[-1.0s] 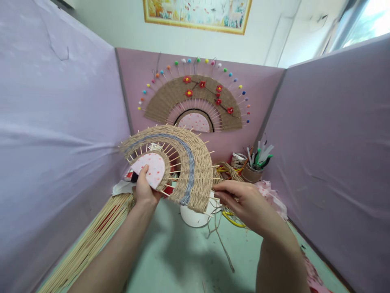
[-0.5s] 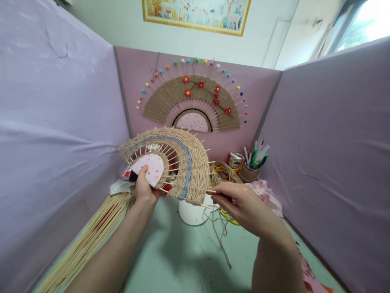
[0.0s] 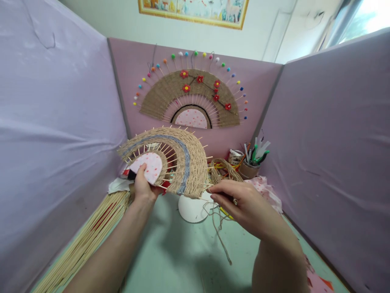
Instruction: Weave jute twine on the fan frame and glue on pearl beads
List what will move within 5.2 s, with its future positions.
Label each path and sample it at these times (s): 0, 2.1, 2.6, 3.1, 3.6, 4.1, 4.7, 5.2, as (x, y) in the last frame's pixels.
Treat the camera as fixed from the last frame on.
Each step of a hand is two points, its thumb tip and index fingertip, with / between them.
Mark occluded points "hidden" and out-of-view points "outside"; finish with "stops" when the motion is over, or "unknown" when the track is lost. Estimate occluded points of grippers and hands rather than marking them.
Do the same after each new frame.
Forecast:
woven jute fan with blue stripe: (168, 153) hidden (175, 156) (175, 155) (179, 157) stops
strand of jute twine: (214, 221) (207, 225) (211, 235) (218, 228) (221, 233) (217, 226) (216, 221) (224, 231)
right hand: (213, 196)/(208, 199) (212, 213)/(203, 191) (217, 204)/(211, 202) (222, 195)/(220, 194) (219, 194)/(219, 200) (220, 189)/(221, 197) (222, 184)/(222, 187) (218, 183)/(223, 192)

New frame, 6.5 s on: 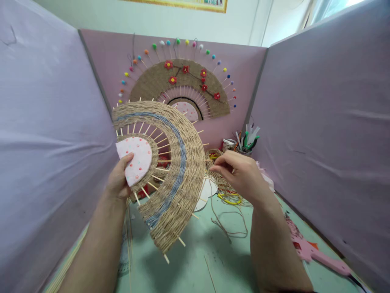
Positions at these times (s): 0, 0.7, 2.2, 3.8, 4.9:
woven jute fan with blue stripe: (167, 155) (170, 163) (170, 160) (175, 173) (176, 182)
strand of jute twine: (224, 212) (223, 212) (219, 215) (221, 211) (226, 205)
left hand: (136, 156)/(139, 149) (136, 159)/(141, 152) (137, 156)/(139, 154) (144, 162)/(148, 158) (148, 164)/(150, 166)
right hand: (211, 167)/(217, 170) (214, 166)/(214, 170) (211, 161)/(212, 164) (217, 158)/(217, 160) (224, 154)/(223, 157)

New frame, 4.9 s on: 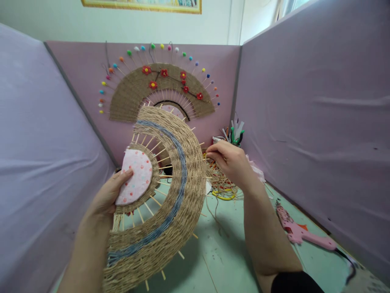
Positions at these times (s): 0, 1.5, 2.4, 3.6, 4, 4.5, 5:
woven jute fan with blue stripe: (168, 187) (178, 232) (181, 234) (183, 234) (185, 236) (191, 239) (194, 241)
strand of jute twine: (215, 203) (218, 207) (212, 194) (209, 181) (208, 176) (205, 171) (202, 169)
left hand: (136, 173)/(139, 175) (150, 218)/(153, 216) (152, 220)/(155, 217) (152, 225)/(155, 220) (154, 224)/(155, 223) (159, 226)/(162, 225) (161, 229)/(167, 228)
right hand: (208, 153)/(208, 157) (206, 181)/(209, 185) (203, 176)/(206, 177) (201, 173)/(204, 174) (201, 165)/(205, 167) (204, 167)/(204, 168) (204, 166)/(199, 171)

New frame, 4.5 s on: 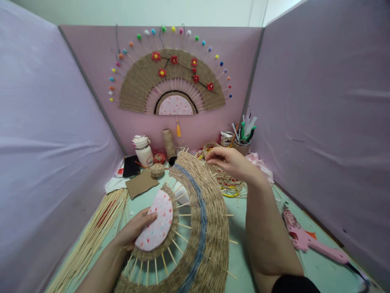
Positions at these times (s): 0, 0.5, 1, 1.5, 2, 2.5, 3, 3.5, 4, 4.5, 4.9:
woven jute fan with blue stripe: (189, 230) (191, 232) (192, 233) (194, 237) (199, 241) (205, 244) (206, 244) (208, 247) (211, 252) (210, 248) (211, 243)
strand of jute twine: (208, 166) (205, 163) (207, 166) (205, 162) (205, 158) (205, 159) (205, 162) stops
left hand: (159, 214)/(163, 213) (161, 217)/(167, 216) (158, 218)/(163, 215) (160, 221)/(167, 217) (164, 225)/(172, 223) (169, 231)/(178, 227) (167, 232)/(177, 227) (169, 235)/(178, 231) (172, 240)/(181, 237) (174, 235)/(182, 231) (175, 231)/(181, 229)

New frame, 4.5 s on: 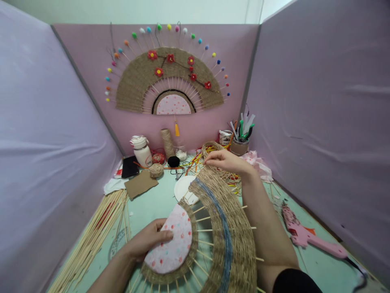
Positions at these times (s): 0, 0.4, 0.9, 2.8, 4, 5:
woven jute fan with blue stripe: (210, 247) (210, 242) (209, 240) (198, 223) (190, 214) (188, 216)
strand of jute twine: (204, 163) (204, 161) (204, 158) hidden (188, 162) (189, 168)
left hand: (174, 234)/(181, 231) (175, 230)/(181, 228) (174, 229)/(180, 226) (174, 159)/(177, 158) (185, 159)/(186, 164) (182, 160)/(185, 164)

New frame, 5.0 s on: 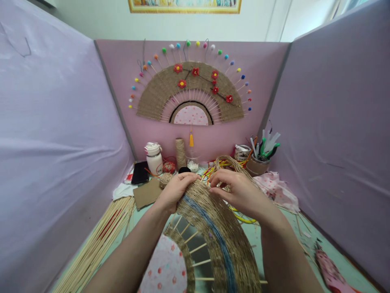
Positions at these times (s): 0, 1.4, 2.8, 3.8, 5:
woven jute fan with blue stripe: (204, 248) (202, 251) (198, 264) (200, 281) (194, 283)
pink hot glue gun: (333, 275) (333, 275) (333, 275) (361, 264) (268, 240)
left hand: (200, 177)/(202, 181) (201, 183)/(203, 182) (207, 191)/(206, 185) (209, 197)/(207, 196) (211, 203)/(207, 200)
right hand: (212, 189)/(211, 191) (214, 193)/(213, 196) (344, 246)/(335, 246) (346, 261)/(326, 258) (265, 256)/(256, 255)

